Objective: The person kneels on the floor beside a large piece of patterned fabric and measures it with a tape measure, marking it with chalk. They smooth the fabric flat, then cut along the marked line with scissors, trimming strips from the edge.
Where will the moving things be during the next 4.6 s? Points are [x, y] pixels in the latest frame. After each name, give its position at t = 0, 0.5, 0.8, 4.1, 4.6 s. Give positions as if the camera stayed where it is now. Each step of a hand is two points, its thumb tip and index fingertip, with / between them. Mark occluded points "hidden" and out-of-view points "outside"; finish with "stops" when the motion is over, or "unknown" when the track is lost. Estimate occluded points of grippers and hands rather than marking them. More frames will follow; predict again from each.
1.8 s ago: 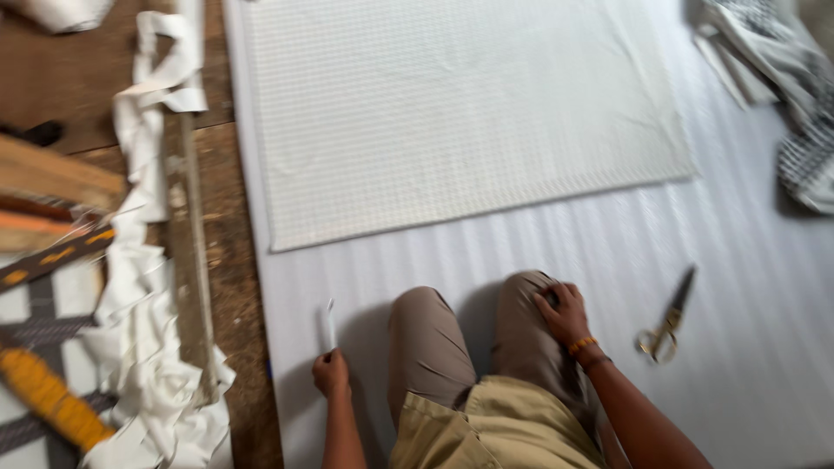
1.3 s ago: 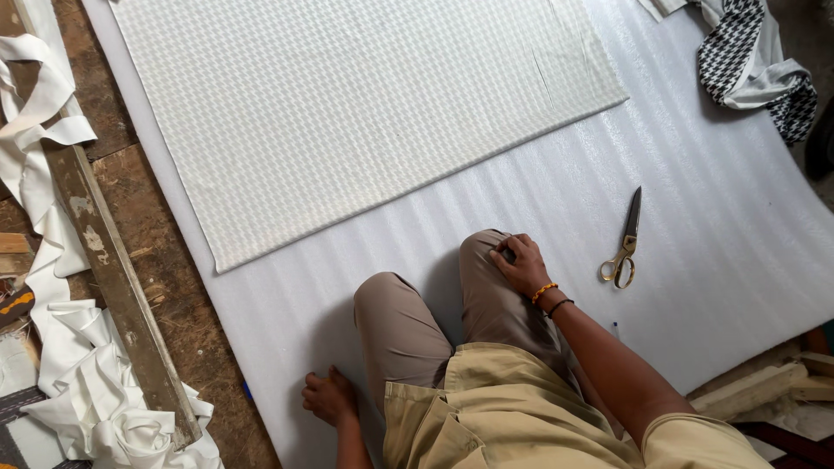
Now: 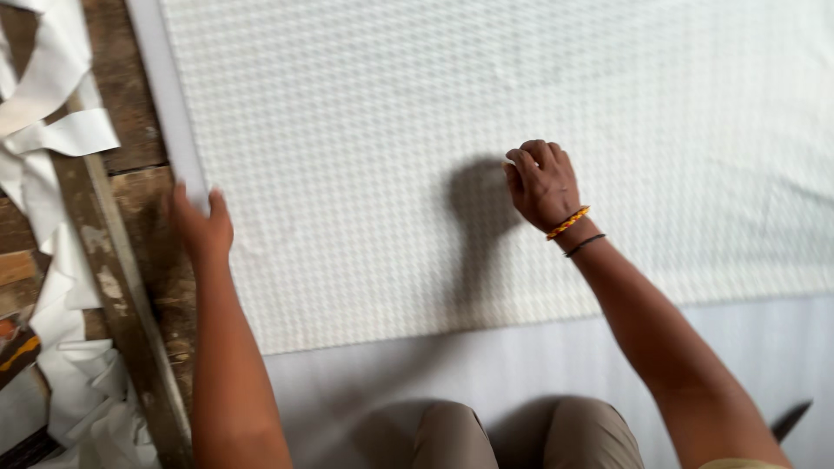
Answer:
left hand: [218, 187]/[175, 177] [189, 94]/[140, 115] [209, 112]/[162, 130] [232, 120]/[184, 136] [232, 121]/[184, 136]
right hand: [511, 166]/[512, 158] [505, 168]/[510, 161] [437, 36]/[439, 8] unknown

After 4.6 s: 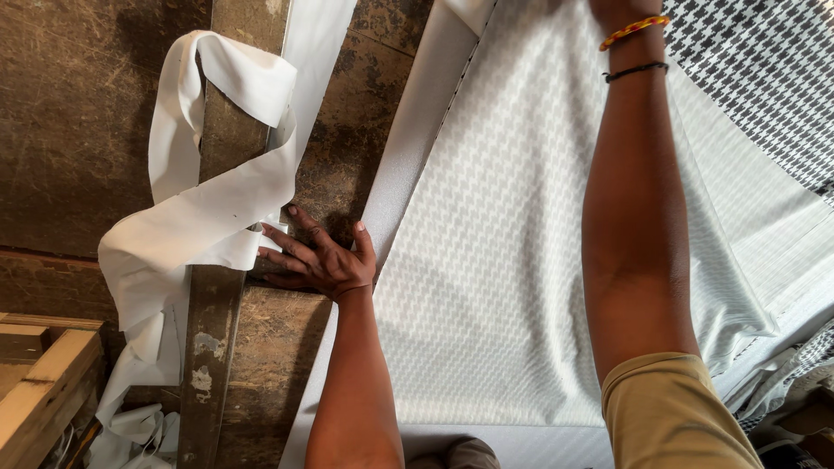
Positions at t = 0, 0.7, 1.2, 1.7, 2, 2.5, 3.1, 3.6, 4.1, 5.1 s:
yellow tape measure: hidden hidden hidden hidden outside outside outside [436, 413] [344, 468] [345, 462]
left hand: [357, 218]/[292, 205] [349, 216]/[284, 203] [346, 204]/[277, 196] [326, 223]/[282, 181] [300, 442]/[269, 434] [331, 464]/[309, 465] [379, 460]/[357, 436] [331, 445]/[318, 443] [328, 390]/[321, 388] [339, 385]/[333, 389]

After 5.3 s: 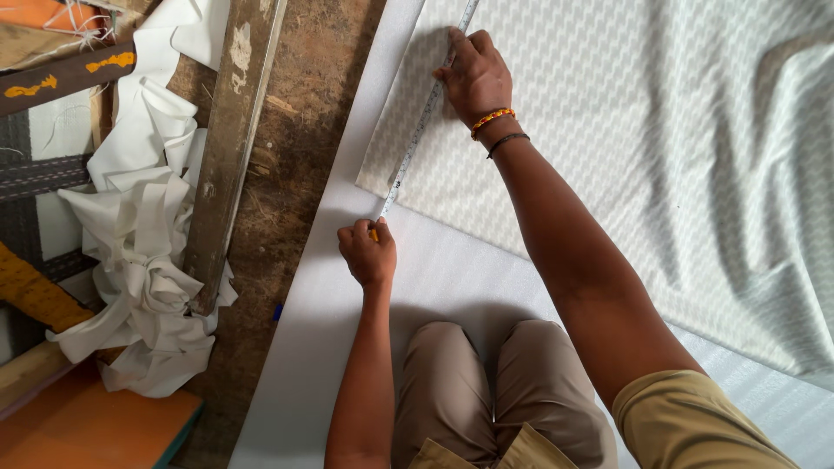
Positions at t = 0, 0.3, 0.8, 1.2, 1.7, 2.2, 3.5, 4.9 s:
large houndstooth fabric: [625, 143] [625, 143] [625, 143] [625, 143] [758, 138] [782, 141] outside outside
yellow tape measure: [374, 232] [368, 245] [353, 312] hidden hidden hidden hidden [356, 341]
left hand: [383, 221]/[377, 231] [379, 234]/[371, 241] [363, 299]/[341, 297] [357, 288]/[338, 286] [349, 167]/[360, 187] [342, 175]/[354, 189] [338, 175]/[350, 191] [365, 336]/[338, 322]
right hand: [430, 66]/[444, 16] [478, 98]/[503, 52] [649, 326]/[654, 324] [757, 368]/[737, 370] [785, 351]/[758, 358] [783, 363]/[760, 366] [775, 362]/[759, 361] [544, 227]/[548, 222]

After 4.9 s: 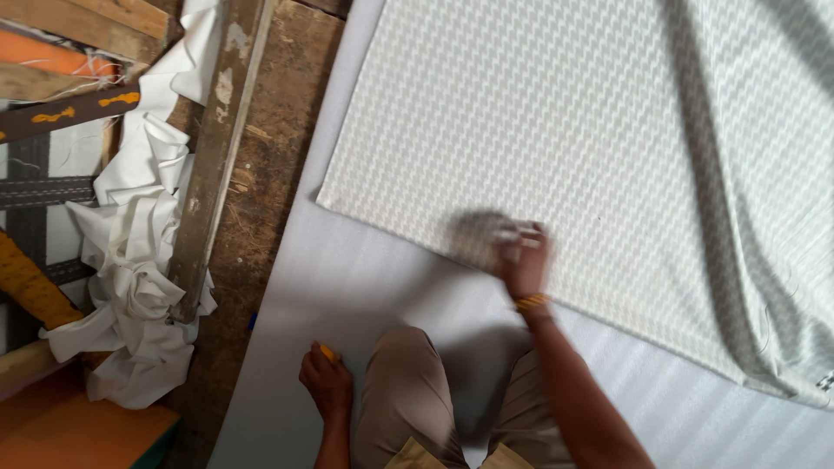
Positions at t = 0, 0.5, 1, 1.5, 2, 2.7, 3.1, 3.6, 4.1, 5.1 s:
yellow tape measure: [327, 353] [363, 319] [439, 226] [335, 265] [336, 238] [336, 233] [340, 236] [342, 240] [348, 265] hidden
left hand: [340, 353]/[315, 339] [367, 322]/[342, 287] [330, 346]/[320, 339] [346, 257]/[344, 262] [345, 230]/[343, 236] [346, 225]/[344, 233] [349, 225]/[345, 227] [353, 232]/[348, 239] [356, 257]/[355, 259] [310, 275]/[301, 281]
right hand: [501, 243]/[505, 239] [360, 305]/[372, 304] [572, 45]/[585, 37] [373, 148]/[377, 116] [366, 152]/[379, 110] [367, 151]/[381, 110] [365, 146]/[378, 106] [366, 146]/[379, 105] [395, 170]/[423, 144] [722, 380]/[707, 389]

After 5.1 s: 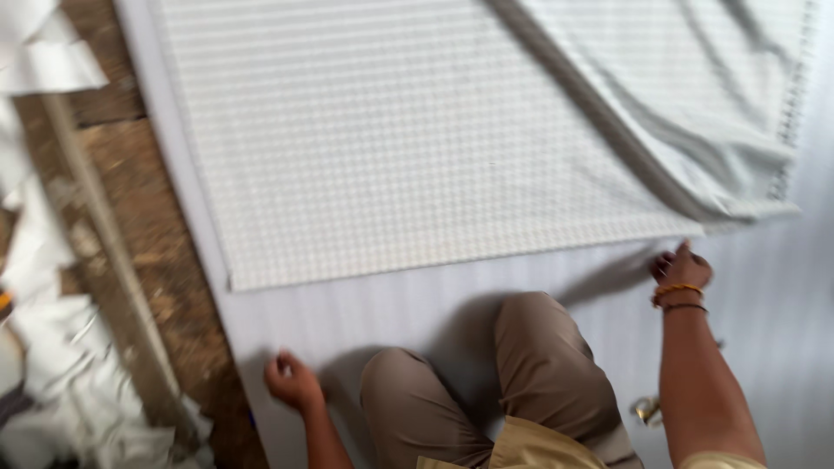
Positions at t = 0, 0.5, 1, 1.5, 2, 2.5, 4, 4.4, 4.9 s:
large houndstooth fabric: [489, 130] [501, 63] [499, 63] [498, 60] [494, 61] [491, 62] [398, 113] stops
yellow tape measure: hidden hidden hidden hidden hidden hidden [306, 403] [326, 388] [351, 372]
left hand: [280, 346]/[277, 355] [260, 266]/[274, 282] [258, 270]/[275, 283] [258, 273]/[275, 284] [259, 274]/[278, 284] [260, 276]/[278, 283] [302, 264]/[259, 253] [347, 384]/[314, 383] [362, 375]/[334, 344]
right hand: [686, 233]/[677, 247] [671, 217]/[659, 234] [670, 222]/[662, 235] [671, 225]/[662, 238] [670, 225]/[662, 238] [671, 225]/[664, 240] [508, 205]/[520, 199] [435, 254]/[432, 247] [353, 360]/[364, 348]

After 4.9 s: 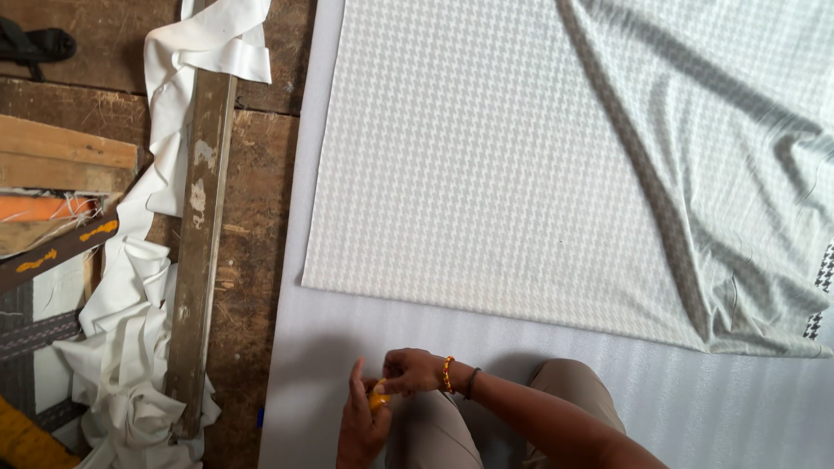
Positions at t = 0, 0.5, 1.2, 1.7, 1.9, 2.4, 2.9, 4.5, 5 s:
yellow tape measure: [378, 397] [437, 272] [342, 339] [340, 327] [339, 327] [342, 324] [341, 324] hidden hidden
left hand: [379, 408]/[360, 367] [335, 417]/[327, 411] [346, 329]/[346, 335] [341, 318]/[339, 325] [341, 317]/[339, 324] [346, 313]/[340, 317] [356, 314]/[353, 321] [421, 268]/[403, 252] [538, 126]/[496, 106]
right hand: [380, 388]/[390, 380] [531, 78]/[545, 73] [356, 242]/[353, 213] [352, 245]/[351, 214] [352, 243]/[351, 214] [351, 239]/[348, 208] [354, 240]/[350, 208] [553, 288]/[560, 283] [547, 297]/[556, 291]

